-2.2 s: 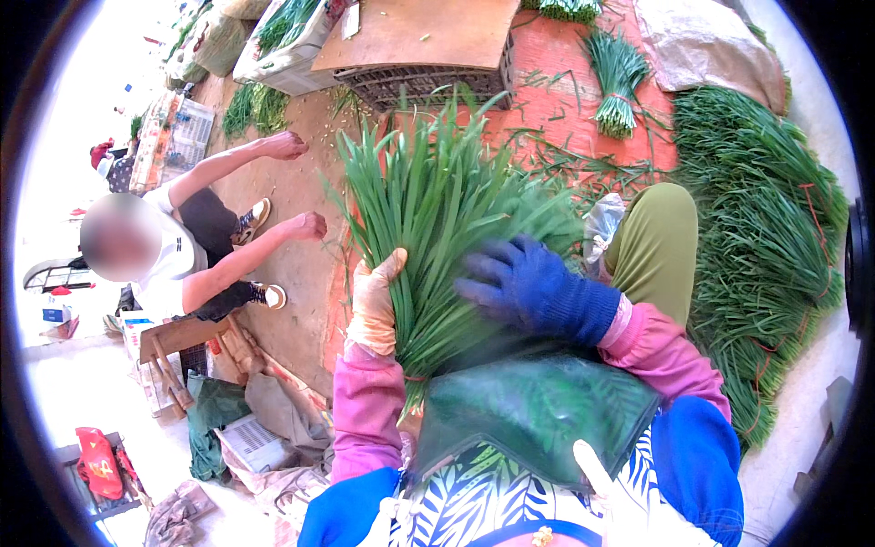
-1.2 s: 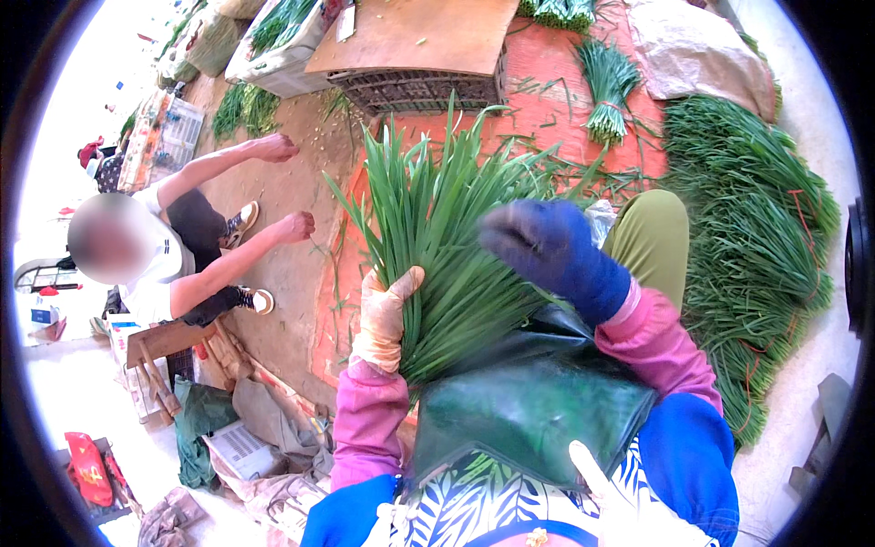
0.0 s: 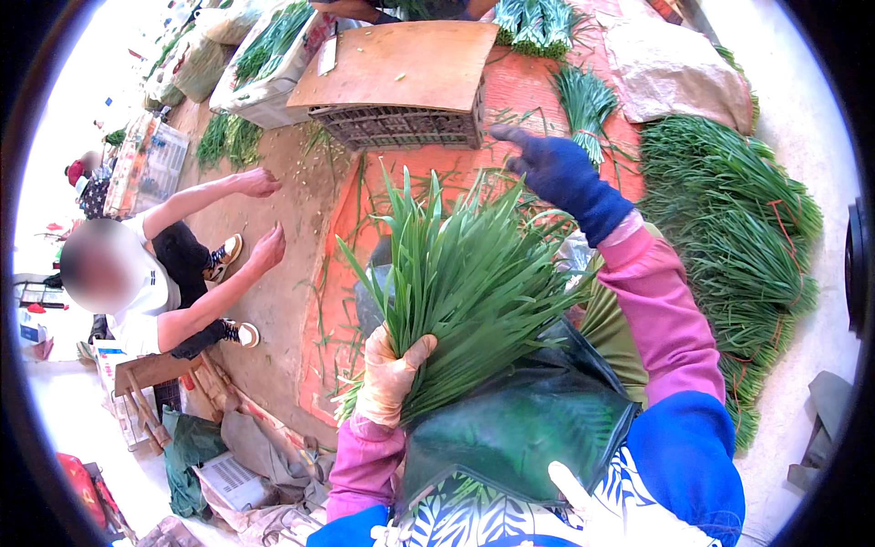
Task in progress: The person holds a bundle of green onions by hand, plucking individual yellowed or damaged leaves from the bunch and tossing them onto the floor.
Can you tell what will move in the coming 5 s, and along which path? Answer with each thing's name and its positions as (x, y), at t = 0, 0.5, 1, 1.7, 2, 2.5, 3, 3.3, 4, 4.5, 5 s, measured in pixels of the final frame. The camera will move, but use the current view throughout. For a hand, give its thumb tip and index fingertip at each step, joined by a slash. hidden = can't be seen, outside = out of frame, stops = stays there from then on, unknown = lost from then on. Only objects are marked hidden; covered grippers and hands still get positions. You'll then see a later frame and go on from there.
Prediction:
tied bundle of green onions: (458, 301) (458, 307) (462, 307) (455, 308) (411, 299) (404, 295) (407, 299) (405, 300) (422, 307) (429, 308) (438, 308)
left hand: (432, 338)/(426, 321) (436, 343)/(432, 323) (443, 344)/(439, 321) (435, 395)/(366, 328) (348, 368)/(367, 330) (387, 347)/(371, 313) (398, 354)/(381, 320) (399, 355)/(383, 323) stops
right hand: (514, 157)/(498, 143) (476, 175)/(451, 148) (445, 158)/(415, 146) (613, 177)/(616, 157) (616, 206)/(615, 186) (568, 236)/(562, 217) (477, 308)/(474, 272) (444, 309)/(451, 277) (499, 274)/(490, 241) (553, 254)/(545, 222) (554, 263)/(550, 240)

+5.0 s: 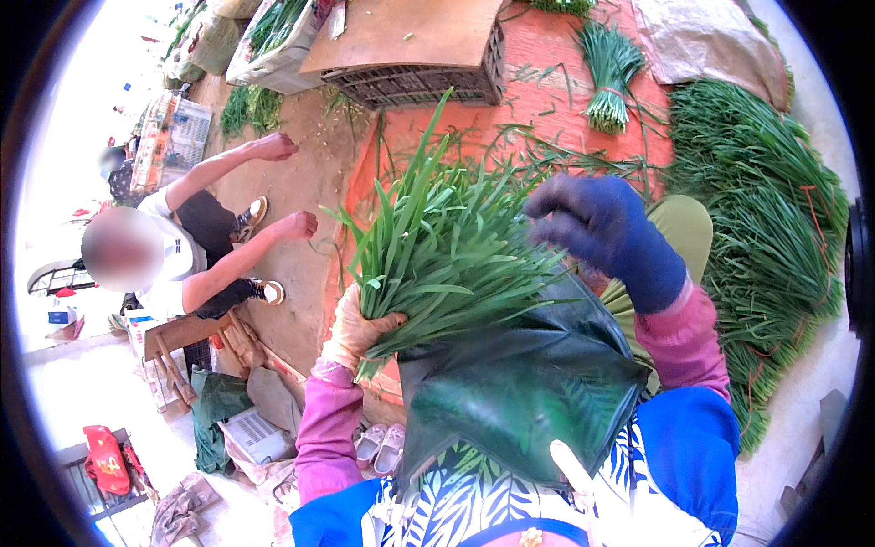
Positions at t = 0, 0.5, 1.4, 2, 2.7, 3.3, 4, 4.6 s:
tied bundle of green onions: (440, 267) (438, 265) (436, 275) (449, 280) (431, 264) (404, 245) (409, 246) (437, 266)
left hand: (403, 317)/(385, 282) (403, 318)/(384, 281) (418, 326)/(383, 268) (409, 330)/(382, 280) (395, 299)/(384, 271) (353, 231)/(363, 226) (377, 236)/(376, 224) (405, 249)/(402, 242)
right hand: (538, 225)/(537, 199) (545, 203)/(537, 206) (473, 298)/(466, 240) (478, 239)/(472, 210) (478, 371)/(453, 356) (467, 311)/(434, 300) (474, 294)/(453, 276) (408, 134)/(405, 133)

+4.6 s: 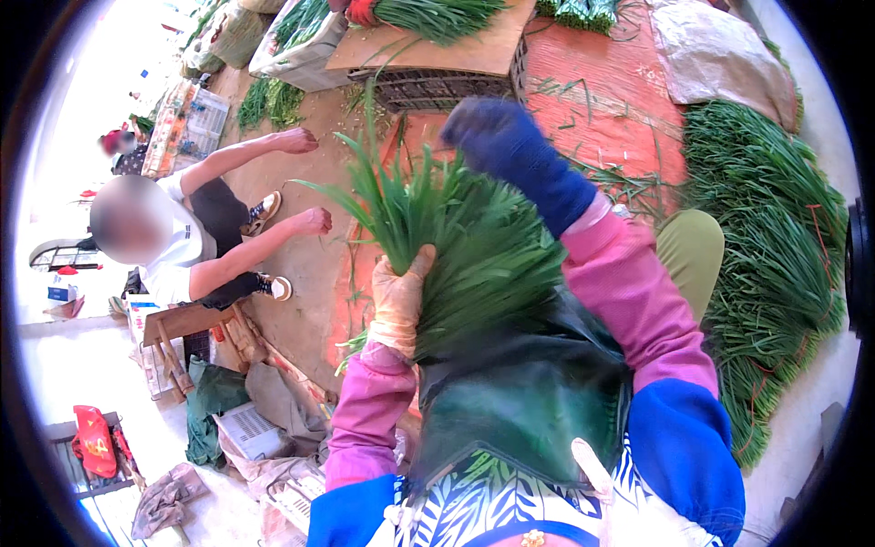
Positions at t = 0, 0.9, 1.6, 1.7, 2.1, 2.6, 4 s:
tied bundle of green onions: (458, 267) (459, 256) (458, 256) (458, 255) (459, 258) (466, 262) (424, 232)
left hand: (428, 249)/(424, 242) (421, 248)/(421, 243) (430, 251)/(427, 245) (431, 251)/(428, 244) (437, 252)/(432, 245) (451, 252)/(443, 245) (387, 299)/(385, 251)
right hand: (445, 131)/(440, 131) (500, 225)/(516, 208) (500, 221)/(516, 204) (500, 224)/(515, 203) (494, 227)/(526, 218) (521, 145)/(510, 141) (614, 236)/(626, 203)

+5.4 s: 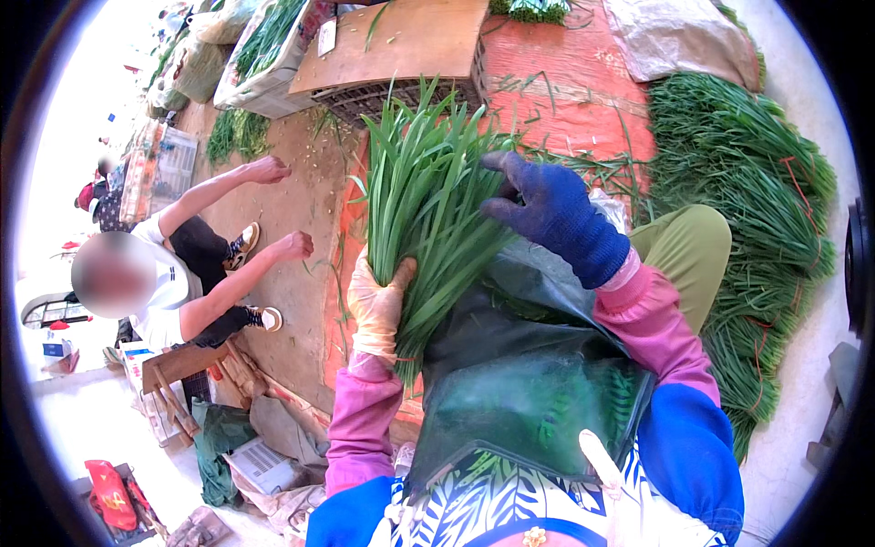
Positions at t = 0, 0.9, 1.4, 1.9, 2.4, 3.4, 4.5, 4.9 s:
tied bundle of green onions: (427, 232) (449, 244) (458, 234) (467, 249) (464, 263) (452, 157) (549, 84) (549, 84)
tied bundle of green onions: hidden hidden hidden hidden hidden (767, 341) (718, 374) (733, 347)
left hand: (412, 261)/(387, 239) (437, 281)/(381, 242) (441, 280)/(385, 239) (440, 297)/(386, 252) (436, 304)/(387, 254) (455, 126)/(457, 128) (542, 213)/(532, 188) (565, 237)/(560, 203)
right hand: (490, 208)/(490, 169) (542, 236)/(551, 240) (549, 193)/(539, 159) (568, 133)/(558, 122) (530, 129)/(516, 130) (729, 200)/(719, 187) (700, 391)/(712, 358) (759, 372)/(770, 362)

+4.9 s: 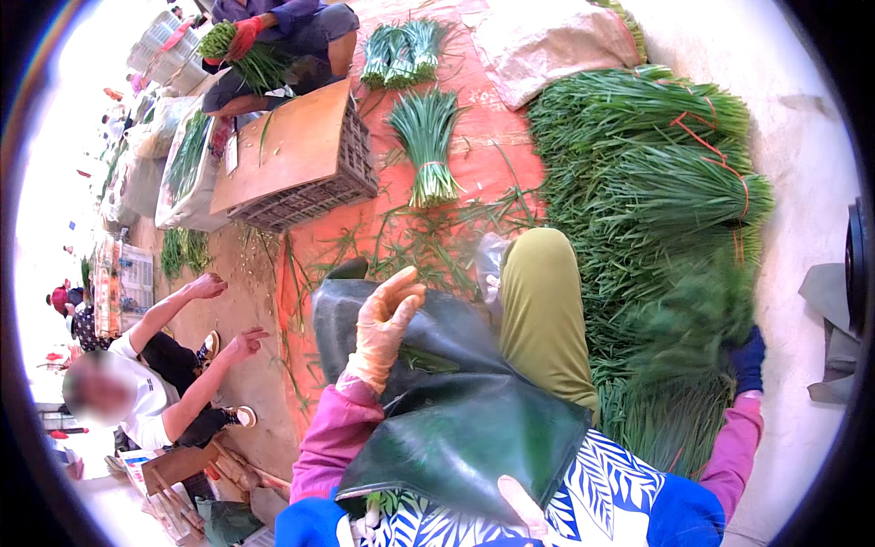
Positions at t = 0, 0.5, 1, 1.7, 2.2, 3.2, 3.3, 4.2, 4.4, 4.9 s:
tied bundle of green onions: (690, 328) (646, 97) (326, 348) (317, 327) (317, 328) (333, 344) stops
left hand: (419, 301)/(412, 272) (515, 246)/(404, 116) (329, 397)/(332, 360) (315, 340)/(314, 329) (317, 345)/(313, 334) (321, 384)/(317, 373) (321, 386)/(317, 375) (325, 388)/(318, 373) stops
right hand: (731, 340)/(741, 324) (779, 174)/(762, 136) (405, 293)/(400, 279) (360, 402)/(356, 383) (348, 295)/(346, 263) (425, 211)/(417, 214) (418, 214)/(412, 217) (351, 298)/(342, 284) (354, 260)/(348, 265) (339, 322)/(341, 309)

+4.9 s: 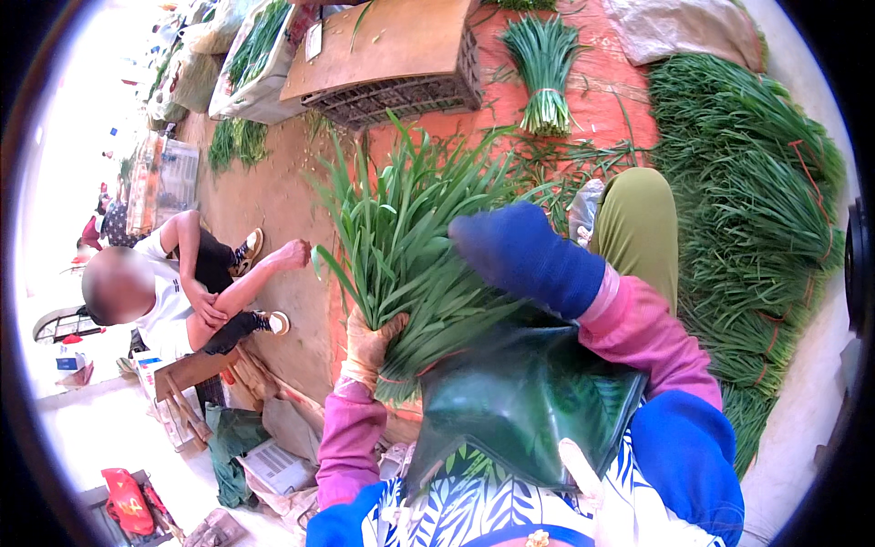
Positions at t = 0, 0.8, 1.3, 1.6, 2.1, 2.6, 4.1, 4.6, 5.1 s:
tied bundle of green onions: (417, 267) (423, 267) (425, 270) (427, 269) (431, 279) (441, 250) (456, 270) stops
left hand: (407, 315)/(393, 293) (404, 317)/(393, 298) (403, 318)/(392, 300) (408, 319)/(393, 299) (417, 319)/(400, 298) (425, 315)/(400, 294) (430, 329)/(399, 294) stops
right hand: (462, 244)/(463, 227) (507, 200)/(499, 196) (528, 162)/(515, 176) (536, 151)/(545, 125) (471, 188)/(465, 190) (394, 291)/(379, 271) (457, 147)/(431, 121) (426, 125)/(424, 131) (426, 178)/(426, 174)

